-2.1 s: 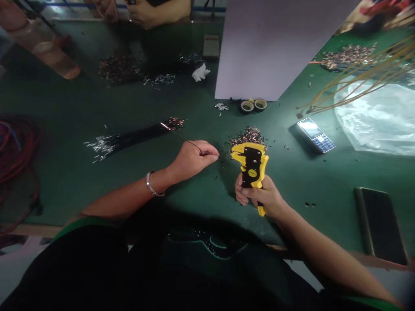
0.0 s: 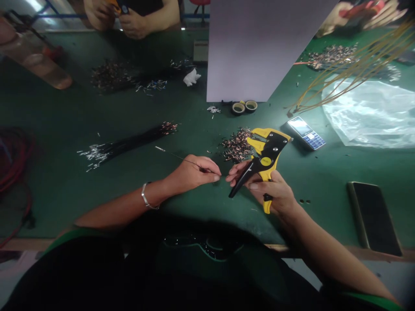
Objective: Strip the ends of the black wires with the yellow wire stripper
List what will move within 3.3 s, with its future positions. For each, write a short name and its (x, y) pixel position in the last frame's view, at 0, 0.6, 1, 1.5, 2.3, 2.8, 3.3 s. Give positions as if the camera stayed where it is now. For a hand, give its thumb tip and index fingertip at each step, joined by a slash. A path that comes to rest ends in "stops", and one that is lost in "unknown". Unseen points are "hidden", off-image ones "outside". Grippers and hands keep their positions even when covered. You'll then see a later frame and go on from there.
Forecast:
yellow and black wire stripper: (266, 160) (261, 163) (247, 172) (244, 175) (244, 181) stops
thin black wire with white tip: (190, 162) (187, 154) (180, 150) (175, 149) (178, 153) stops
left hand: (220, 178)/(222, 178) (214, 169)/(216, 170) (209, 160)/(210, 162) (209, 160)/(211, 160) (212, 166)/(214, 167) stops
right hand: (251, 187)/(239, 170) (244, 185)/(238, 170) (234, 191)/(229, 174) (237, 199)/(225, 177) (239, 205)/(222, 189) (239, 206)/(227, 194) (237, 204)/(234, 199)

